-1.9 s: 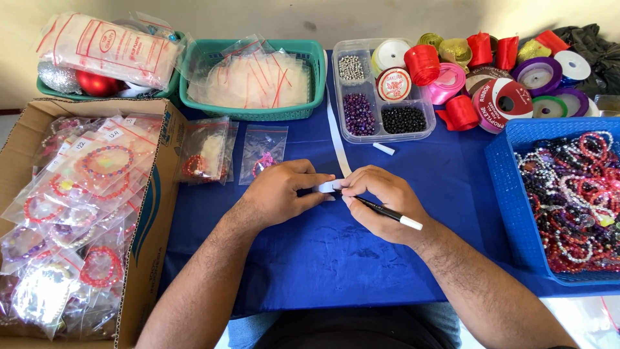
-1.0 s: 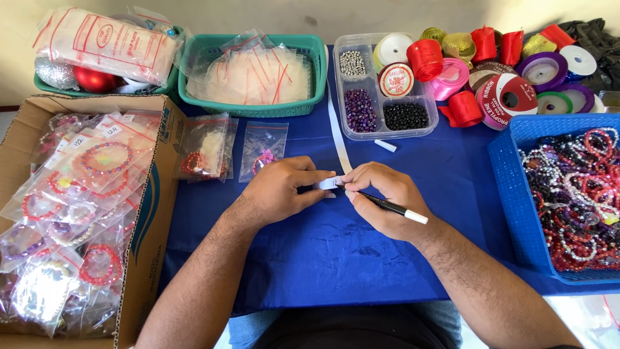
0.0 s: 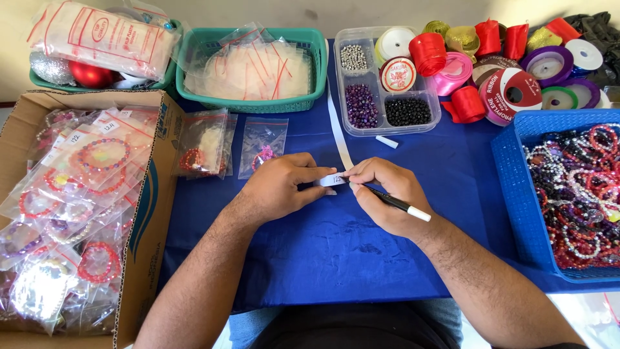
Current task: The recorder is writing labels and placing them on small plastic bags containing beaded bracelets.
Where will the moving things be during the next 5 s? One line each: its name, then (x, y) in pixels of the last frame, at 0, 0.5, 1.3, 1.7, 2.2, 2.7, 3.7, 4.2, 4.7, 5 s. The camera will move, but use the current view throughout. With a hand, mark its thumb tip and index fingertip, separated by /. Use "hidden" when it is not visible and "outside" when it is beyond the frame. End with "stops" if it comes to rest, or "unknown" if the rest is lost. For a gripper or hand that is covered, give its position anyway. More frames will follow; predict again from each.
black marker with white end: (395, 202) (432, 170) (421, 149) stops
white roll of label tape: (325, 180) (326, 178) (329, 175) (327, 172) (326, 171) (325, 169) (324, 166) (324, 157) (322, 154) (324, 140)
white label marked 125: (336, 179) (338, 177) (339, 173) (341, 169) (340, 168) (342, 166) (339, 163) (346, 159) (340, 145) (344, 144)
left hand: (327, 194)/(335, 173) (328, 194)/(334, 172) (330, 189)/(334, 168) (327, 184)/(335, 161) (327, 182)/(334, 159) (326, 182)/(334, 157) (327, 178)/(335, 150) (321, 174)/(330, 152) (324, 177)/(324, 158) (320, 160)/(323, 140)
right hand: (357, 187)/(359, 182) (403, 137)/(407, 132) (373, 167)/(379, 156) (336, 179)/(347, 160) (336, 177)/(348, 161) (337, 176)/(347, 154) (342, 172)/(346, 164) (349, 166)/(357, 150) (346, 172)/(348, 144) (351, 174)/(349, 143)

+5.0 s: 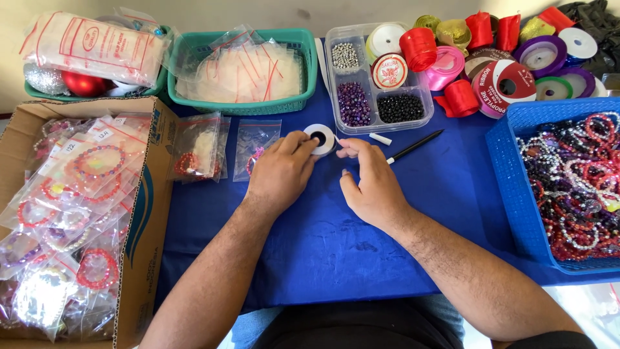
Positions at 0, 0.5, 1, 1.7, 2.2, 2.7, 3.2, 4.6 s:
clear bag with pink and purple bracelet: (257, 149) (263, 142) (307, 180) (320, 193) (323, 198) (323, 198) (328, 195) (85, 178)
white label marked 125: (338, 143) (337, 150) (332, 178) (330, 179) (332, 172) (334, 173) (334, 175) hidden
left hand: (315, 160)/(317, 141) (280, 151)/(268, 144) (301, 157)/(312, 160) (315, 183)/(326, 180) (319, 182)/(327, 179) (318, 186)/(328, 177) (327, 185)/(326, 186) (94, 128)/(100, 139)
right hand: (346, 173)/(343, 142) (340, 173)/(343, 152) (341, 182)/(346, 174) (340, 177)/(337, 176) (342, 172)/(342, 171) (342, 173)/(351, 153) stops

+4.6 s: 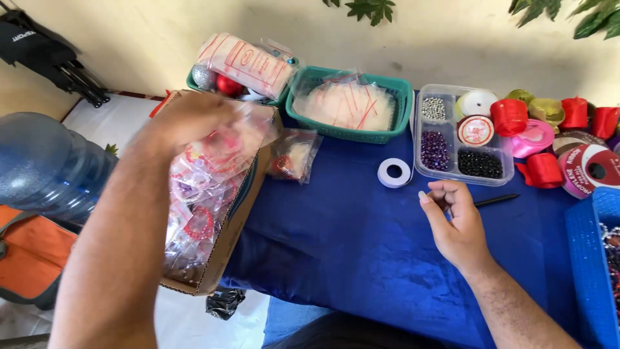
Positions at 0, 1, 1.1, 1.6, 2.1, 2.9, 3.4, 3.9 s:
black marker with white end: (489, 202) (489, 202) (489, 202) (489, 202) (474, 205) (429, 211) (436, 214) (453, 223)
white roll of label tape: (393, 173) (393, 173) (393, 173) (393, 173) (392, 171) (393, 199) stops
clear bag with pink and purple bracelet: (225, 145) (207, 173) stops
left hand: (239, 112)/(236, 121) (219, 158)/(207, 144) (218, 135)/(202, 122) (350, 96)/(341, 95) (388, 190)/(396, 171) (391, 205)/(393, 194) (393, 207)/(402, 190) (393, 208)/(401, 190)
right hand: (422, 200)/(430, 189) (412, 208)/(415, 198) (412, 208)/(415, 199) (423, 199)/(428, 193) (485, 211)/(488, 199) (404, 215)/(412, 196) (411, 212)/(418, 197) (430, 206)/(438, 184)

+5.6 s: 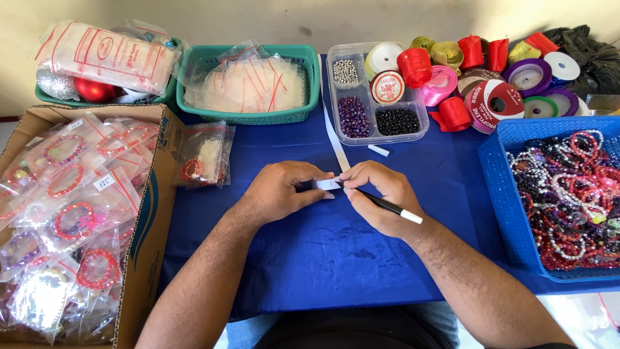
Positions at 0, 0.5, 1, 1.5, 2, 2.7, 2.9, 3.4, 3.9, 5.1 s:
black marker with white end: (386, 205) (382, 206) (389, 204) (385, 206) (395, 203) (414, 164) (413, 156) stops
white roll of label tape: (324, 184) (324, 184) (324, 184) (324, 184) (324, 183) (324, 178) (324, 178) (323, 183) (325, 175) (311, 158)
white label marked 126: (331, 184) (331, 183) (333, 184) (333, 183) (333, 182) (333, 175) (333, 175) (334, 180) (337, 172) (345, 160)
left hand: (328, 199)/(332, 177) (328, 199)/(331, 177) (329, 200)/(333, 177) (329, 200)/(332, 178) (327, 199)/(331, 178) (329, 193)/(329, 170) (329, 193)/(329, 171) (328, 194)/(328, 175) (326, 190)/(333, 166) (320, 182)/(323, 159)
right hand: (350, 193)/(352, 186) (349, 194)/(351, 187) (352, 191)/(354, 186) (351, 191)/(353, 186) (357, 184)/(359, 181) (432, 166)/(432, 140) (419, 158)/(425, 137) (334, 190)/(339, 168) (336, 185)/(342, 161) (347, 170)/(352, 159)

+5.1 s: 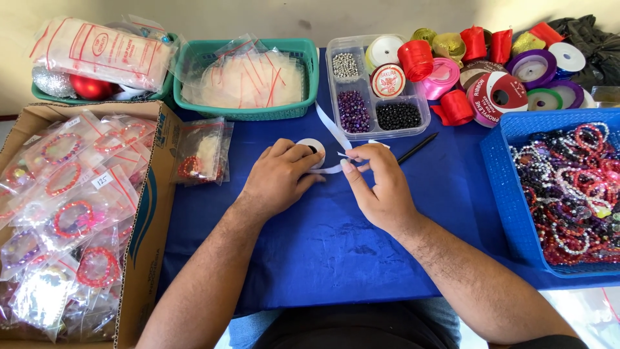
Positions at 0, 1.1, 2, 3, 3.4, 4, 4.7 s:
clear bag with red bracelet: (201, 152) (201, 152) (201, 152) (201, 152) (201, 152) (210, 142) (320, 196)
white label marked 126: (344, 155) (326, 146) (305, 163) (329, 137) (337, 138) (339, 151) (331, 175)
left hand: (319, 178)/(322, 154) (277, 162)/(286, 133) (292, 181)/(289, 167) (304, 173)/(296, 163) (267, 136)/(249, 134) (226, 127)/(219, 130) (314, 174)/(325, 175)
right hand: (346, 166)/(351, 153) (341, 176)/(331, 144) (331, 193)/(314, 162) (339, 172)/(332, 135) (342, 165)/(341, 138) (344, 164)/(348, 151) (341, 175)/(336, 174)

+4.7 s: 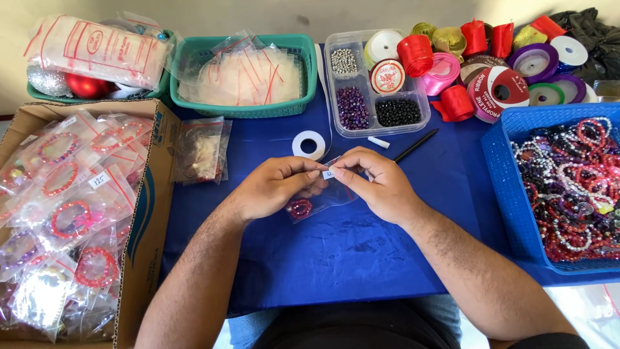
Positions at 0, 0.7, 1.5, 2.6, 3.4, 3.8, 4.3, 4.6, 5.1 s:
black marker with white end: (414, 146) (414, 146) (414, 146) (414, 146) (414, 146) (407, 159) (435, 139) (371, 175) (348, 179)
white roll of label tape: (308, 146) (308, 146) (308, 146) (308, 146) (308, 146) (312, 152) (322, 172) (320, 177) (320, 179)
clear bag with red bracelet: (318, 195) (318, 195) (324, 197) (103, 149) (84, 183) stops
white label marked 126: (328, 174) (325, 170) (328, 172) hidden (90, 144) stops
left hand: (312, 173)/(323, 174) (321, 179)/(324, 181) (323, 182)/(326, 185) (85, 129)/(91, 130) (248, 102)/(245, 85) (312, 174)/(312, 153) (317, 183)/(314, 170) (316, 185)/(315, 176) (316, 192)/(317, 173)
right hand: (339, 174)/(334, 173) (334, 175)/(333, 168) (339, 173)/(332, 160) (357, 162)/(355, 168) (357, 161)/(363, 160) (417, 165)/(418, 151) (428, 151)/(437, 137) (365, 164)/(362, 148) (335, 195)/(336, 174)

